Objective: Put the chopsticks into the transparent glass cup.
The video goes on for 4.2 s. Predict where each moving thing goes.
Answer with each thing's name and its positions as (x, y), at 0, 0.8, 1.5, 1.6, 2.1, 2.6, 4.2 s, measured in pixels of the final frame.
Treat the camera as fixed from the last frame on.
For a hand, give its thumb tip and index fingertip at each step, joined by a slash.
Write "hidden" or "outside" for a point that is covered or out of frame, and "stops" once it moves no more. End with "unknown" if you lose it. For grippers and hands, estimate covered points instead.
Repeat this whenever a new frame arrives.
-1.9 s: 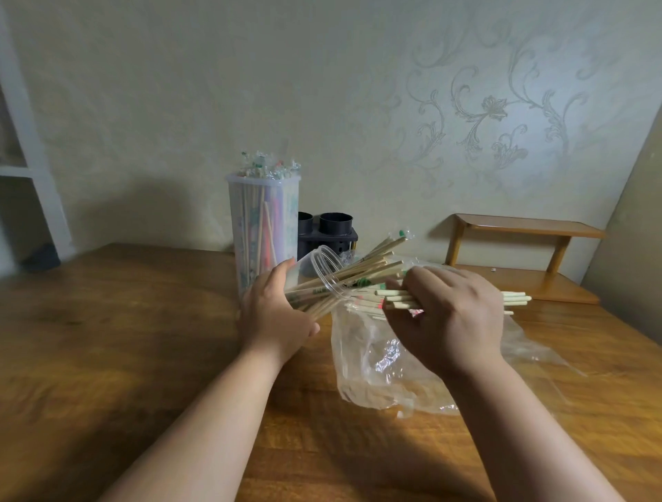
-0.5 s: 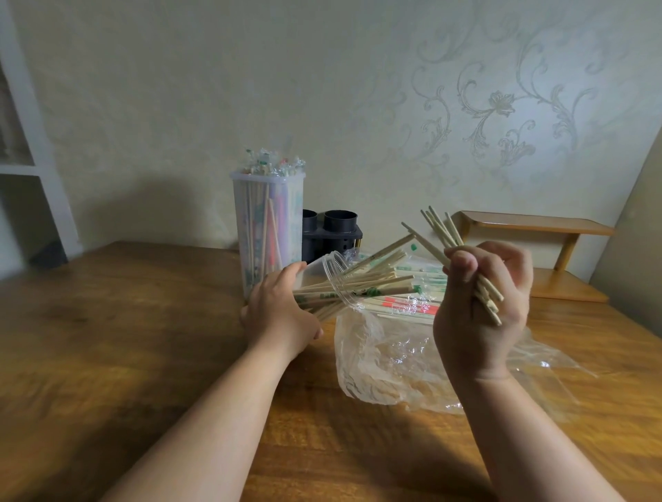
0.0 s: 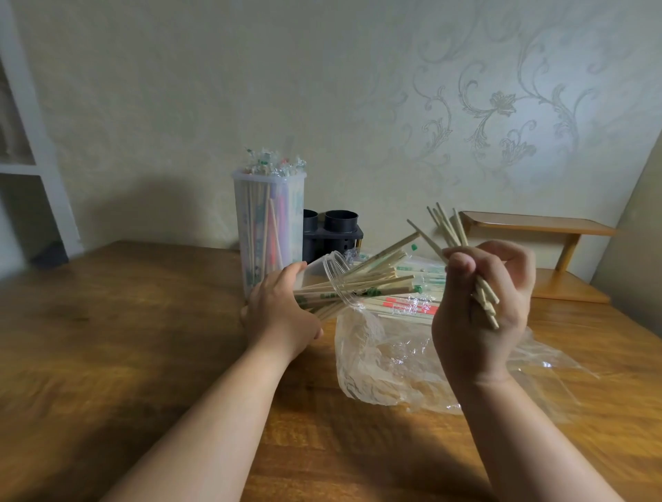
clear plastic bag: (419, 347) (419, 347) (419, 347) (419, 347) (419, 347) (419, 347) (451, 328)
bunch of bare wooden chopsticks: (463, 265) (479, 265) (403, 285) (393, 286) (369, 288) hidden hidden
right hand: (472, 252)/(448, 255) (486, 249)/(463, 248) (411, 255)/(429, 268) (431, 250)/(436, 263) (439, 258)/(422, 246) (443, 266)/(433, 268) (378, 320)/(384, 293)

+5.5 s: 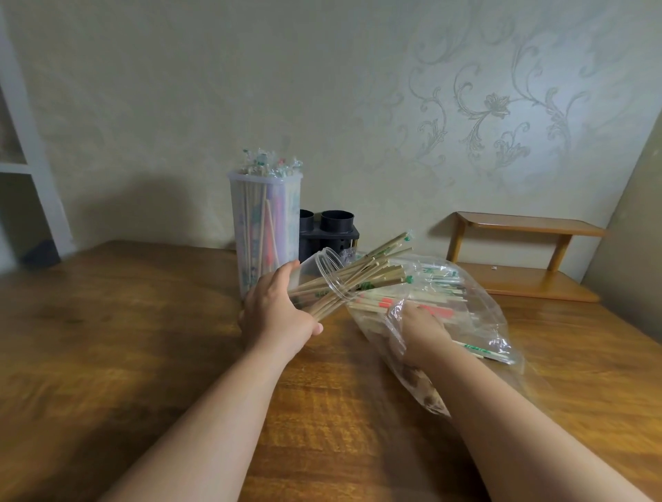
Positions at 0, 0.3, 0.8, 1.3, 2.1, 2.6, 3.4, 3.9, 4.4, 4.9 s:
clear plastic bag: (445, 325) (446, 325) (444, 326) (460, 316) (419, 347) stops
bunch of chopsticks with green-printed wrapper: (453, 344) (457, 351) (460, 364) (470, 346) (455, 288) (453, 266) (411, 278) (392, 283) (362, 290) hidden
right hand: (392, 337)/(397, 314) (389, 338)/(393, 322) (398, 348)/(396, 346) (385, 337)/(402, 333) (411, 256)/(429, 285) (438, 240)/(437, 256) (404, 249)/(430, 266) (407, 262)/(421, 260) (434, 253)/(427, 240) (440, 263)/(423, 264)

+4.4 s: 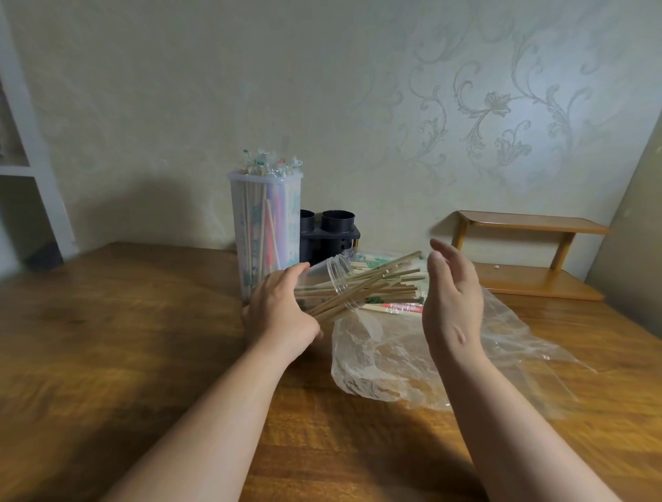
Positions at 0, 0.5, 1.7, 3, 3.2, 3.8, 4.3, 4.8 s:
clear plastic bag: (418, 344) (418, 344) (432, 331) (445, 326) (442, 322) (444, 324) (447, 324) (452, 322)
bunch of chopsticks with red-printed wrapper: hidden hidden (417, 309) (417, 309) (419, 310) (430, 331) (458, 361) (475, 369)
right hand: (435, 251)/(427, 238) (441, 261)/(423, 262) (408, 383)/(418, 370) (380, 337)/(386, 324) (376, 330)/(380, 305) (390, 320)/(380, 324) (395, 348)/(397, 348) (382, 339)/(399, 350)

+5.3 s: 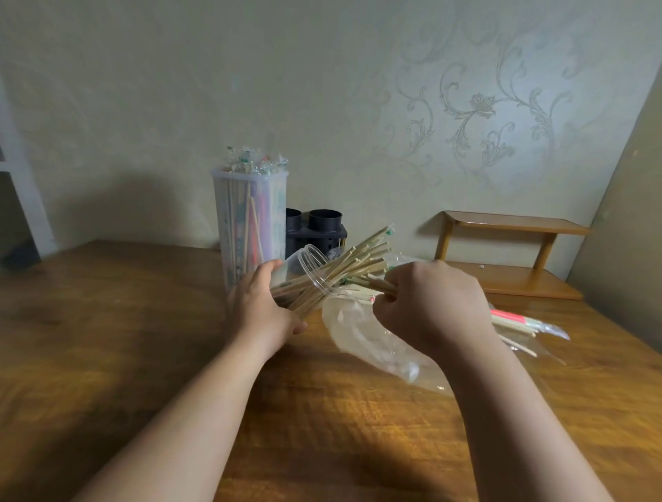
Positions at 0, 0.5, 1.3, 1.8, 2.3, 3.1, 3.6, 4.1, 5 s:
clear plastic bag: (398, 342) (402, 343) (402, 343) (402, 343) (402, 343) (402, 343) (402, 343) (419, 332) (422, 327)
bunch of chopsticks with red-printed wrapper: (455, 306) (429, 267) (413, 263) (371, 278) (349, 282) hidden hidden hidden hidden
right hand: (390, 290)/(404, 299) (427, 231)/(425, 255) (425, 227)/(400, 246) (381, 248)/(397, 264) (407, 244)/(418, 236) (412, 267)/(403, 259) (388, 331)/(385, 341) (385, 355)/(376, 362) (374, 365)/(358, 354)

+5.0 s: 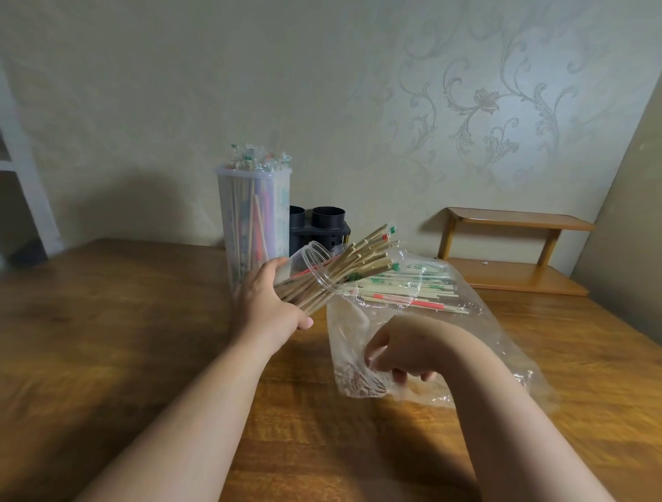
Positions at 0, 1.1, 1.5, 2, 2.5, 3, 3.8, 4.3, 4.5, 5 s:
clear plastic bag: (426, 323) (434, 322) (432, 322) (435, 318) (433, 318) (432, 320) (437, 316) (425, 321) (424, 323) (403, 340)
bunch of chopsticks with red-printed wrapper: (412, 302) (412, 302) (412, 302) (412, 302) (412, 304) (417, 317) (438, 358) (447, 359) (442, 356) (428, 295)
right hand: (378, 361)/(362, 350) (390, 355)/(392, 300) (371, 345)/(388, 324) (371, 306)/(394, 287) (390, 311)/(388, 293) (392, 306)/(384, 305) (397, 359)/(398, 359) (369, 350)/(381, 348) (382, 358)/(388, 369) (371, 294)/(395, 300)

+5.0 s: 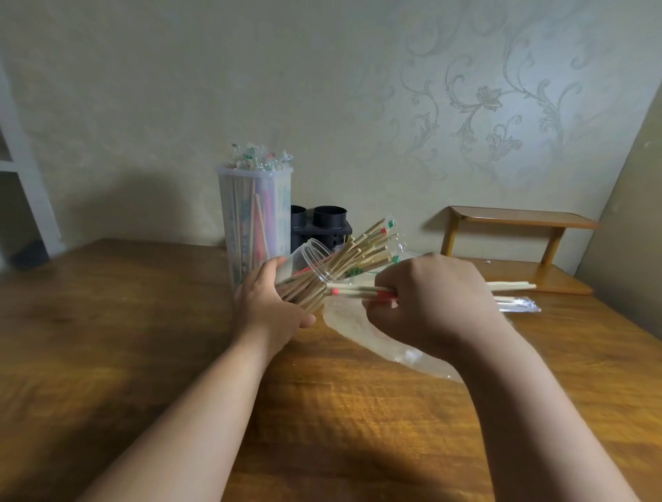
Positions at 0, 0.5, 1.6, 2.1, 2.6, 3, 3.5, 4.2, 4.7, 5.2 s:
clear plastic bag: (403, 336) (403, 336) (403, 336) (403, 336) (403, 336) (403, 336) (403, 336) (421, 325) stops
bunch of chopsticks with red-printed wrapper: (432, 295) (431, 249) (400, 266) (364, 275) (349, 278) (354, 276) hidden hidden hidden hidden
left hand: (304, 317)/(281, 253) (308, 318)/(286, 251) (313, 326)/(298, 258) (312, 326)/(299, 257) (312, 326)/(299, 256) (314, 322)/(297, 256) (313, 316)/(286, 256) stops
right hand: (373, 294)/(398, 300) (423, 221)/(432, 249) (385, 242)/(404, 241) (389, 248)/(389, 237) (407, 250)/(393, 234) (430, 223)/(412, 223) (408, 281)/(396, 296) (403, 342)/(398, 361) (408, 396)/(392, 360) (394, 361)/(396, 355)

